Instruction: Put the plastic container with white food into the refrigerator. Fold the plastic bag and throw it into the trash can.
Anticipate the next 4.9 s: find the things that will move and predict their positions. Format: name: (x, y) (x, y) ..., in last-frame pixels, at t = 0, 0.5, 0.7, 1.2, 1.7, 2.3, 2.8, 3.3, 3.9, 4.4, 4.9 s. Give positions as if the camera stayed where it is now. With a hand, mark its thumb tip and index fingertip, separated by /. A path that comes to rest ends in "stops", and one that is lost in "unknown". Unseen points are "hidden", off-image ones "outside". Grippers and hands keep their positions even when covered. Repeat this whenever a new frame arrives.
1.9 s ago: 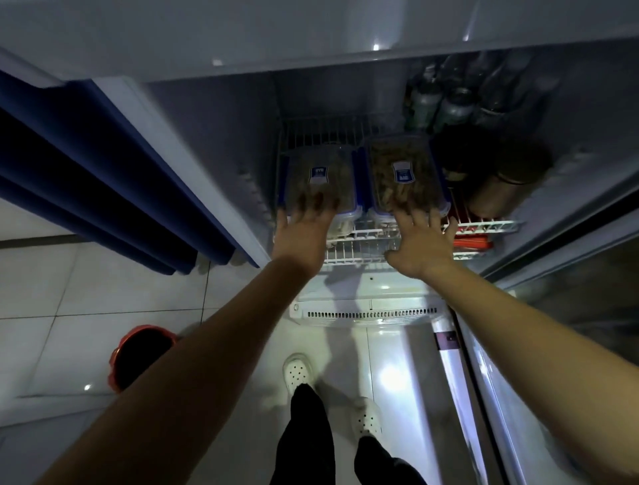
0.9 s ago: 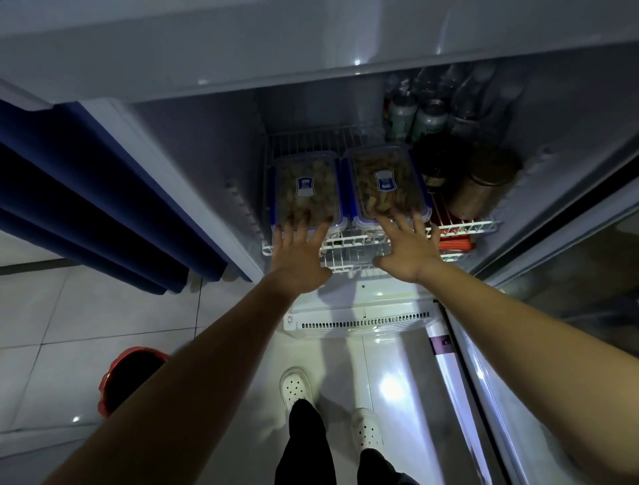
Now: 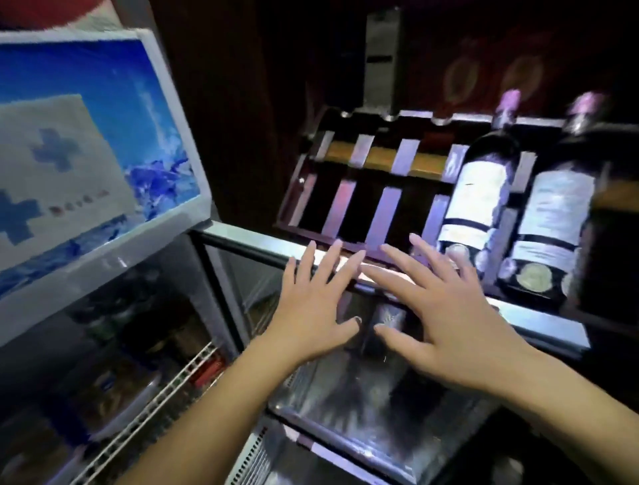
glass refrigerator door: (384, 385) (364, 405) (337, 451) outside outside (98, 468) outside hidden hidden hidden hidden
left hand: (357, 317)/(359, 248) (345, 350)/(363, 282) (293, 405)/(328, 326) outside outside outside unknown
right hand: (374, 327)/(357, 264) (439, 402)/(436, 336) outside/(396, 410) outside outside outside outside unknown

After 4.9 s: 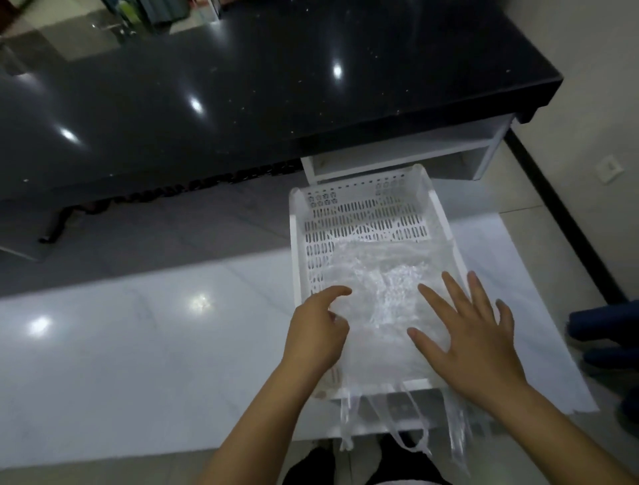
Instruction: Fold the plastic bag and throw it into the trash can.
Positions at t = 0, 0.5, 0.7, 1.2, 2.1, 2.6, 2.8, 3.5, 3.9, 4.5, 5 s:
clear plastic bag: (384, 310) (243, 312) (223, 328) (247, 330) (252, 336) (252, 336) (252, 336) (252, 336) (252, 336) (258, 320) (219, 341)
clear plastic bag: hidden (409, 289) (409, 289) (409, 289) (393, 294) (383, 290) (323, 288) (241, 330) (233, 326) (262, 317) (222, 337)
left hand: (339, 319)/(352, 288) (179, 341)/(180, 309) (155, 370)/(154, 337) (205, 358)/(196, 327) (357, 262)/(373, 232) (316, 270)/(317, 273) (227, 262)/(236, 258) (170, 339)/(151, 307) (170, 311)/(155, 283) (221, 311)/(212, 282) (167, 336)/(145, 305)
right hand: (414, 327)/(421, 284) (233, 346)/(251, 284) (197, 348)/(212, 302) (213, 358)/(224, 323) (382, 421)/(412, 379) (395, 358)/(445, 302) (352, 286)/(359, 271) (243, 317)/(249, 325) (200, 324)/(211, 282) (227, 311)/(244, 281) (189, 345)/(210, 305)

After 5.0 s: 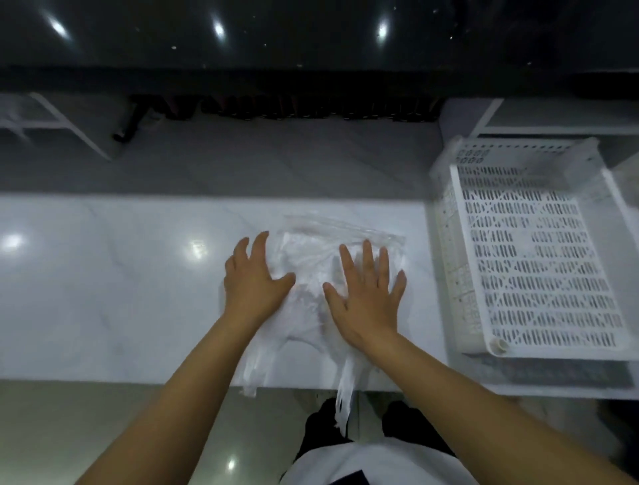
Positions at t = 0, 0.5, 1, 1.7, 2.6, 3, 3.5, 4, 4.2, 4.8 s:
clear plastic bag: (318, 285) (314, 286) (310, 287) (334, 291) (319, 319) (327, 309) (331, 303) (334, 311) (336, 309) (340, 310)
clear plastic bag: (318, 282) (311, 287) (312, 286) (340, 299) (322, 326) (330, 314) (334, 311) (336, 321) stops
left hand: (295, 269)/(267, 231) (285, 297)/(265, 263) (278, 284)/(274, 247) (374, 338)/(358, 305) (345, 284)/(322, 258) (328, 333)/(301, 303) (331, 340)/(299, 306) (315, 307)/(312, 276) (324, 310)/(324, 278) (343, 300)/(333, 246)
right hand: (329, 281)/(347, 245) (316, 269)/(336, 234) (319, 305)/(324, 259) (372, 268)/(368, 230) (343, 274)/(344, 238) (349, 266)/(343, 237) (354, 251)/(352, 234) (352, 351)/(361, 295) (347, 344)/(357, 290) (333, 320)/(350, 282)

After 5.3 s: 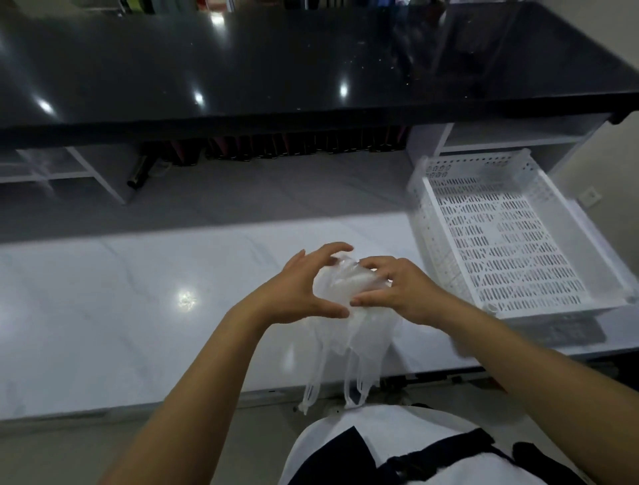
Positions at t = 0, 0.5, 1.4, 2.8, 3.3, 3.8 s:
clear plastic bag: (349, 300) (342, 290) (408, 309) outside outside outside
clear plastic bag: (349, 300) (342, 290) (408, 309) outside outside outside
left hand: (353, 308)/(352, 252) (328, 276)/(335, 237) (389, 308)/(400, 305) outside outside outside
right hand: (349, 299)/(348, 288) (355, 282)/(369, 289) (410, 311)/(407, 274) outside outside outside

